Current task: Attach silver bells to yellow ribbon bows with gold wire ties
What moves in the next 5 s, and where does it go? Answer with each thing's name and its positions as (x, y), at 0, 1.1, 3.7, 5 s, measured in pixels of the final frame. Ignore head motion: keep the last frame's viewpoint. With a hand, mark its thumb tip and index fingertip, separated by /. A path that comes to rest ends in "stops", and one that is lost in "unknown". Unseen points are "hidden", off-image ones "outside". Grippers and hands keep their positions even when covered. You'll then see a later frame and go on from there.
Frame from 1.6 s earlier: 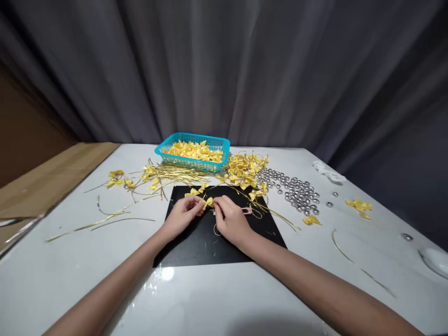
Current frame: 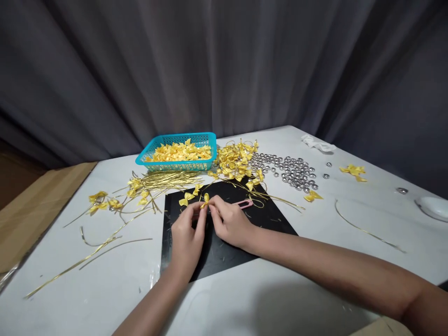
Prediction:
yellow ribbon bow with silver bell: (205, 200) (204, 200) (214, 207) (201, 207)
gold wire tie: hidden (218, 231) (258, 125) (215, 213)
right hand: (211, 208)/(207, 211) (209, 208)/(209, 213) (299, 70)/(278, 68) (220, 191)/(217, 180)

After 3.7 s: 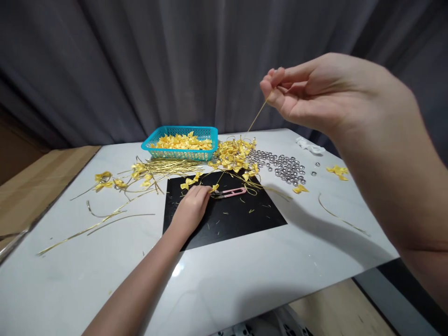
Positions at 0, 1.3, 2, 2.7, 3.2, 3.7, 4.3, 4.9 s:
yellow ribbon bow with silver bell: (214, 189) (201, 189) stops
gold wire tie: (258, 115) (216, 188) (211, 208) hidden hidden (214, 205) (218, 200) (219, 201)
left hand: (209, 193)/(213, 192) (199, 189)/(203, 192) (198, 190)/(195, 196) (200, 188)/(203, 193) (201, 189)/(201, 196) (199, 188)/(198, 196) stops
right hand: (293, 72)/(277, 68) (224, 160)/(225, 146) (208, 180)/(217, 188) (204, 199)/(199, 196) (202, 197)/(204, 197) (201, 189)/(205, 186) (202, 187)/(209, 190) (203, 176)/(211, 172)

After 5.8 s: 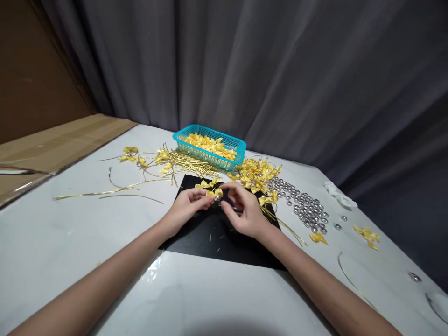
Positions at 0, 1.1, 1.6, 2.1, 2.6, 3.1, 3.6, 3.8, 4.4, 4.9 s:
yellow ribbon bow with silver bell: (215, 194) (216, 199) (215, 197) (215, 199) (216, 202) (218, 206) (211, 206) (209, 214) (234, 186) (233, 183)
gold wire tie: hidden (227, 210) (227, 210) (228, 209) (228, 210) (228, 210) (227, 210) (220, 213) (202, 222) (230, 215)
left hand: (219, 198)/(214, 199) (221, 201)/(214, 203) (221, 195)/(214, 202) (217, 193)/(213, 199) (223, 206)/(216, 200) (224, 209)/(220, 209) (212, 200)/(212, 202) (211, 207)/(213, 205) (214, 187)/(214, 199) (234, 257)/(226, 259)
right hand: (223, 199)/(219, 190) (228, 192)/(228, 197) (206, 202)/(219, 206) (220, 188)/(219, 187) (218, 196)/(220, 202) (223, 202)/(225, 208) (225, 194)/(221, 188) (213, 207)/(206, 200) (239, 182)/(241, 187) (238, 179)/(240, 182)

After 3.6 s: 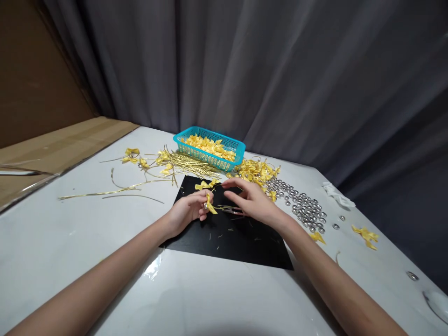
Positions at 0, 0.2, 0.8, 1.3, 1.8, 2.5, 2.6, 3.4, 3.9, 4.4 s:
yellow ribbon bow with silver bell: (210, 205) (208, 213) (233, 186) (232, 183) (216, 201) (214, 202) (212, 203) (209, 205) stops
gold wire tie: (226, 209) (219, 212) (201, 220) (231, 213) (218, 233) (214, 227) (214, 226) (215, 225) (207, 231) (203, 229)
left hand: (212, 200)/(211, 201) (211, 206)/(213, 205) (213, 187)/(213, 199) (232, 254)/(225, 256) (218, 197)/(216, 198) (215, 202)/(212, 202) (214, 201)/(211, 202) (208, 202)/(207, 205) (203, 208)/(206, 207) (201, 191)/(202, 192)
right hand: (224, 194)/(220, 188) (213, 206)/(205, 199) (237, 182)/(239, 187) (237, 179)/(239, 183) (217, 193)/(221, 196) (222, 195)/(223, 203) (217, 199)/(219, 204) (227, 186)/(227, 191) (189, 169)/(191, 164) (193, 169)/(197, 164)

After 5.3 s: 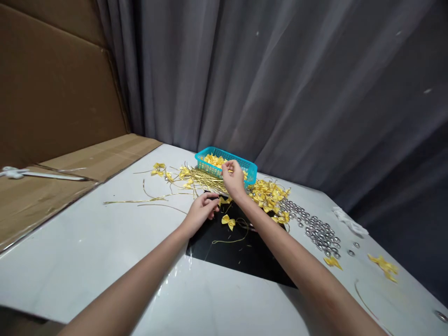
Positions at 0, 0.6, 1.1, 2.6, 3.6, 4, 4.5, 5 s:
gold wire tie: (219, 181) (236, 211) (231, 213) (238, 213) (234, 235) (233, 236) (233, 241) (235, 226)
left hand: (224, 199)/(222, 197) (233, 201)/(238, 201) (224, 198)/(235, 194) (226, 200)/(237, 199) (228, 234)/(214, 231) (228, 237)/(213, 231) (229, 241)/(215, 235) (235, 224)/(234, 233)
right hand: (221, 163)/(221, 164) (248, 212)/(247, 213) (243, 216)/(242, 217) (251, 210)/(247, 213) (237, 233)/(239, 235) (238, 234)/(238, 237) (234, 238)/(233, 242) (236, 226)/(236, 229)

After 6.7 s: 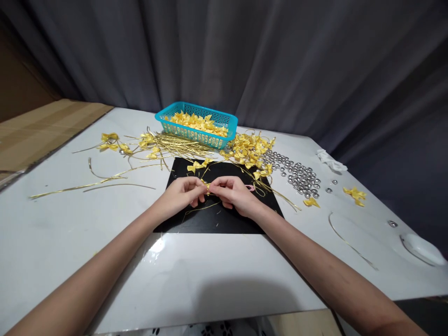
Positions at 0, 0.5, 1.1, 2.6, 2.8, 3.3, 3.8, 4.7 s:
left hand: (210, 188)/(206, 195) (209, 185)/(206, 193) (206, 177)/(206, 179) (209, 195)/(207, 189) stops
right hand: (206, 188)/(210, 192) (208, 186)/(209, 191) (210, 188)/(214, 190) (212, 198)/(212, 201) (212, 195)/(212, 198) (212, 191)/(212, 193) (209, 193)/(210, 195) (208, 194)/(210, 195)

